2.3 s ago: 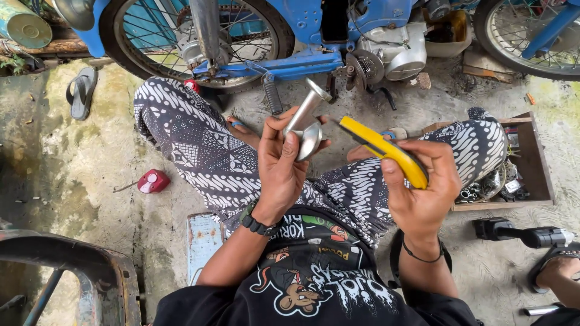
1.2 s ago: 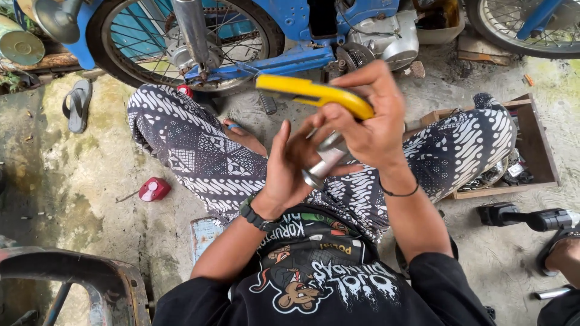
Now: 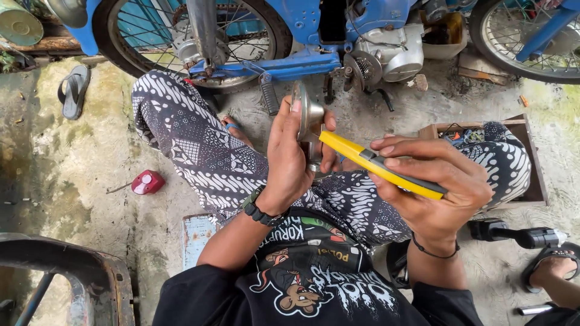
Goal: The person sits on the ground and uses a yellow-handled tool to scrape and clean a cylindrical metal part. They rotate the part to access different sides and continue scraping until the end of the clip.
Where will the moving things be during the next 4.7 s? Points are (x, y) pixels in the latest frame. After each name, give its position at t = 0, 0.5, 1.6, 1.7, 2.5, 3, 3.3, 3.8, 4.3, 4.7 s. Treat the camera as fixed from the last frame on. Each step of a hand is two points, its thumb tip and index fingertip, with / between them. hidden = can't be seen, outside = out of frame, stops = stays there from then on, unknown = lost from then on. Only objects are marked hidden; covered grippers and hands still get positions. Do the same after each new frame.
silver metal lamp housing with stem: (309, 124) (322, 145) (319, 147) (318, 148) (319, 146) (314, 145) stops
yellow utility knife: (381, 165) (385, 202) (381, 220) (382, 216) (379, 229) (375, 218) (381, 225) (374, 231) (378, 226) (372, 227)
left hand: (298, 103)/(308, 115) (316, 126)/(323, 131) (313, 134)/(322, 130) (313, 135)/(318, 136) (309, 134)/(319, 129) (306, 131)/(317, 121) (303, 135)/(317, 129) (304, 134)/(314, 135) (304, 135)/(316, 132) (300, 135)/(314, 131)
right hand: (374, 176)/(388, 166) (332, 181)/(343, 158) (319, 196)/(331, 178) (327, 190)/(338, 178) (320, 202)/(329, 193) (319, 193)/(329, 179) (325, 209)/(324, 203) (313, 198)/(319, 183) (325, 207)/(328, 197) (314, 206)/(316, 198)

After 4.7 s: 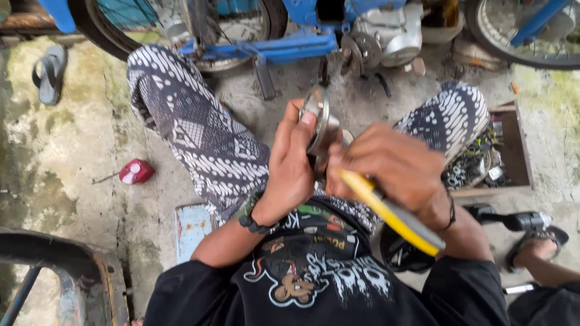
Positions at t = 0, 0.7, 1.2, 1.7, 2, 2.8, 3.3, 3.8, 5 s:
yellow utility knife: (391, 211) (392, 199) (393, 210) (399, 199) (398, 204) (396, 211) (401, 196) (396, 209) (406, 200)
left hand: (309, 115)/(323, 111) (308, 113)/(321, 115) (312, 112)/(326, 108) (314, 109)/(329, 117) (316, 112)/(330, 118) (316, 113)/(332, 111) (316, 108)/(330, 119) (317, 113)/(330, 125) (312, 112)/(339, 116)
right hand: (329, 189)/(328, 181) (328, 169)/(337, 155) (328, 184)/(333, 163) (333, 173)/(343, 158) (333, 183)/(339, 168) (333, 190)/(339, 174) (337, 168)/(346, 150) (331, 186)/(336, 167) (342, 171)/(346, 160)

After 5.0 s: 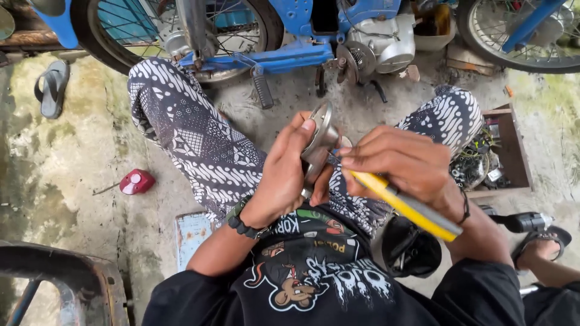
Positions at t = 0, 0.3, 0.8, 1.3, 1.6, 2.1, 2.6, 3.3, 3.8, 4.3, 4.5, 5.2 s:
silver metal lamp housing with stem: (318, 146) (317, 144) (316, 145) (318, 146) (321, 145) (320, 149) (318, 158) (321, 160) (316, 161) (316, 155) (317, 149) (316, 160)
yellow utility knife: (402, 204) (400, 198) (391, 208) (400, 198) (394, 211) (404, 198) (396, 218) (390, 232) (389, 231) (387, 216) (393, 207) (385, 227)
left hand: (308, 120)/(335, 123) (308, 118)/(332, 118) (305, 118)/(335, 128) (308, 122)/(333, 125) (313, 119)/(340, 126) (312, 123)/(338, 129) (310, 136)/(337, 141) (318, 140)/(341, 145) (313, 141)/(335, 147) (309, 135)/(331, 141) (308, 142)/(330, 148) (309, 126)/(334, 128)
right hand: (339, 177)/(343, 166) (342, 166)/(347, 161) (329, 184)/(334, 175) (347, 173)/(348, 160) (329, 179)/(335, 175) (347, 170)/(351, 162) (338, 189)/(344, 180) (327, 195)/(333, 190) (331, 206)/(334, 199) (332, 185)/(336, 174) (336, 176)/(342, 164) (330, 186)/(331, 192)

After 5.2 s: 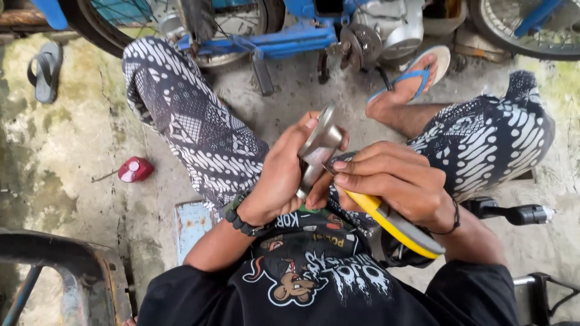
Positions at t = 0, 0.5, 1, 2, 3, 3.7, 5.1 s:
silver metal lamp housing with stem: (318, 149) (320, 139) (319, 143) (291, 73) (206, 211) (208, 214) (137, 92)
yellow utility knife: (391, 222) (403, 200) (396, 220) (450, 121) hidden hidden hidden
left hand: (311, 112)/(338, 114) (312, 119)/(340, 123) (314, 114)/(346, 141) (314, 84)/(309, 73) (219, 217)/(200, 214) (194, 217)/(216, 215) (146, 104)/(121, 47)
right hand: (333, 177)/(334, 184) (347, 174)/(352, 163) (340, 201)/(342, 196) (408, 79)/(433, 69) (416, 223)/(422, 201) (512, 228)/(517, 217) outside

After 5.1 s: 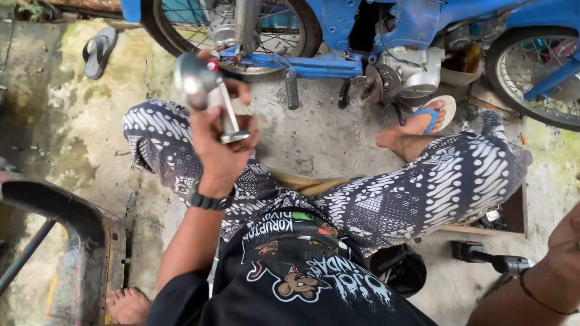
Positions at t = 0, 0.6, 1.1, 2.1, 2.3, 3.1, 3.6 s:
silver metal lamp housing with stem: (208, 95) (276, 79) (318, 91) (334, 100) (335, 101) (340, 105) (341, 100)
yellow utility knife: hidden (391, 103) (369, 98) (376, 117) (374, 119) (362, 139) (370, 120)
left hand: (214, 106)/(205, 61) (250, 76)/(282, 42) (301, 77)/(329, 47) (325, 94)/(339, 65) (328, 95)/(338, 65) (331, 97)/(343, 67) (329, 99)/(339, 69)
right hand: (554, 196)/(579, 162) (380, 118)/(388, 85) (373, 113)/(357, 81) (373, 142)/(370, 113) (375, 143)/(370, 112) (375, 154)/(369, 124) (376, 148)/(371, 118)

